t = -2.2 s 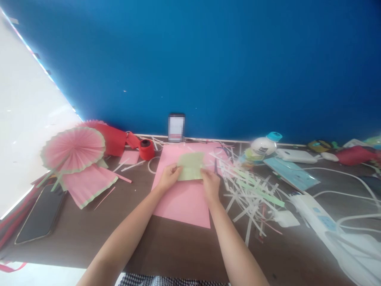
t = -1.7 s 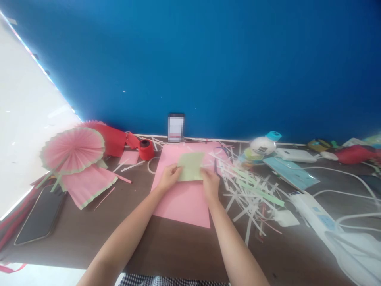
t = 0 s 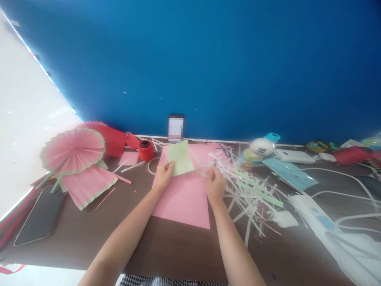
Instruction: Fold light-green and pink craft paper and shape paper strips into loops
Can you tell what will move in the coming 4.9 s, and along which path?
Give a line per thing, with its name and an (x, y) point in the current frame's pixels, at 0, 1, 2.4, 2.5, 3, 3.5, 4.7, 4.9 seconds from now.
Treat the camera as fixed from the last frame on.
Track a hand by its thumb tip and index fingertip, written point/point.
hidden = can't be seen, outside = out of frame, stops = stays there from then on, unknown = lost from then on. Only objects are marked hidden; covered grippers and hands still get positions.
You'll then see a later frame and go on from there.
light-green paper sheet: hidden (185, 182) (180, 192) (180, 192) stops
light-green paper strip: (199, 164) (195, 157) stops
right hand: (210, 170)/(207, 166) (197, 170)/(198, 168) (190, 174)/(188, 174) stops

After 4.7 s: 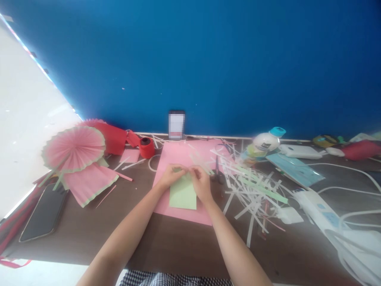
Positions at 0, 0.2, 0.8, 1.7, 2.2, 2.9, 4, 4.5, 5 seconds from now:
light-green paper sheet: (183, 191) (183, 191) (184, 189) (189, 184) (189, 179) (189, 178) (191, 173) stops
right hand: (191, 169)/(189, 170) (191, 168)/(189, 169) (191, 168)/(190, 169) (198, 166)/(196, 167) (198, 167)/(197, 167) (199, 166)/(197, 166) (200, 166)/(198, 166) (202, 166)/(200, 166) (203, 165)/(199, 167)

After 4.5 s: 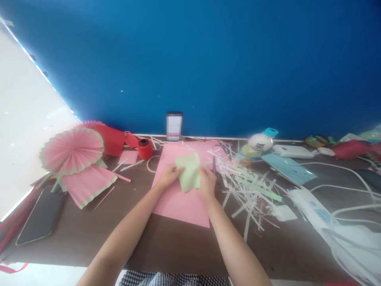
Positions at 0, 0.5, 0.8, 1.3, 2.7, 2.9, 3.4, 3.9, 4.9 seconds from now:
light-green paper sheet: (189, 172) (189, 172) (186, 165) (186, 170) (177, 160) (173, 159) (186, 180) (179, 191) (181, 192)
left hand: (184, 168)/(184, 171) (182, 166)/(183, 167) (182, 166)/(182, 164) (183, 169)/(184, 168) (175, 162)/(175, 159) (172, 159)/(173, 157) (184, 174)/(186, 175) (184, 170)/(185, 169) (183, 172)/(184, 173)
right hand: (199, 166)/(197, 167) (201, 165)/(197, 167) (199, 166)/(196, 168) (197, 167)/(195, 168) (208, 167)/(205, 166) (204, 169)/(201, 168) (196, 167)/(195, 165) (189, 171)/(186, 171) (187, 172)/(185, 172)

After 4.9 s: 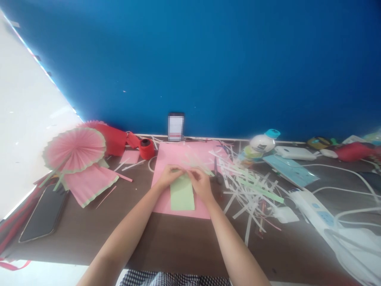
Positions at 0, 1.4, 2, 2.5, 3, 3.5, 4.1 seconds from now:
light-green paper sheet: (182, 192) (185, 191) (186, 181) (187, 178) (187, 174) (187, 173) (187, 170)
left hand: (184, 172)/(186, 173) (185, 169)/(186, 170) (183, 167)/(183, 164) (182, 166)/(181, 171) (184, 168)/(184, 166) (183, 168)/(183, 167) (186, 172)/(184, 173)
right hand: (189, 172)/(187, 172) (191, 169)/(187, 170) (193, 168)/(191, 170) (196, 168)/(193, 170) (194, 169)/(193, 170) (199, 167)/(196, 170) (199, 168)/(196, 170)

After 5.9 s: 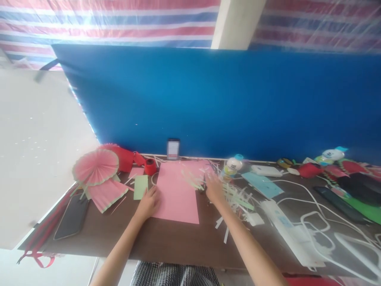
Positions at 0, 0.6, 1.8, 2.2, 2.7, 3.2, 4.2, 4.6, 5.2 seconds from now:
thin roll of double-sided tape: (155, 180) (155, 180) (181, 199) (180, 200) (182, 204) (185, 215) (212, 229) (209, 226) (196, 216)
light-green paper strip: (189, 180) (189, 180) hidden hidden hidden hidden (185, 195) stops
left hand: (157, 198)/(160, 191) (157, 195)/(164, 190) (178, 197)/(181, 192) (177, 198)/(180, 196) (176, 197)/(178, 196) (189, 204)/(190, 203) (173, 189)/(170, 187) (177, 188)/(177, 189) (187, 195)/(186, 191)
right hand: (209, 185)/(203, 174) (200, 182)/(197, 183) (184, 196)/(178, 193) (182, 198)/(178, 196) (183, 198)/(181, 198) (191, 205)/(187, 202) (216, 216)/(214, 215) (208, 214)/(205, 212) (193, 200)/(193, 202)

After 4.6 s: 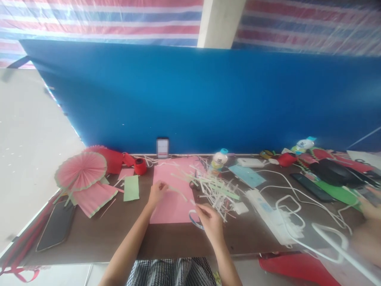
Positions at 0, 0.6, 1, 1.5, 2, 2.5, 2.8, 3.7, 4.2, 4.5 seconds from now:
thin roll of double-sided tape: (198, 219) (185, 211) (185, 213) (183, 213) (184, 214) (185, 211) (184, 208) (179, 203) (176, 209) (177, 207)
left hand: (168, 185)/(168, 186) (176, 191)/(174, 188) (176, 192)/(175, 189) (173, 193)/(172, 190) (175, 195)/(175, 191) (173, 193)/(174, 190) (172, 193)/(173, 187) (167, 187)/(171, 187) (166, 188)/(172, 190) (167, 188)/(172, 191)
right hand: (196, 207)/(194, 206) (182, 196)/(182, 198) (181, 197)/(181, 200) (178, 197)/(179, 200) (178, 197)/(179, 201) (180, 196)/(181, 191) (178, 195)/(176, 193) (177, 197)/(174, 194) (174, 198)/(171, 197) (174, 202)/(169, 200)

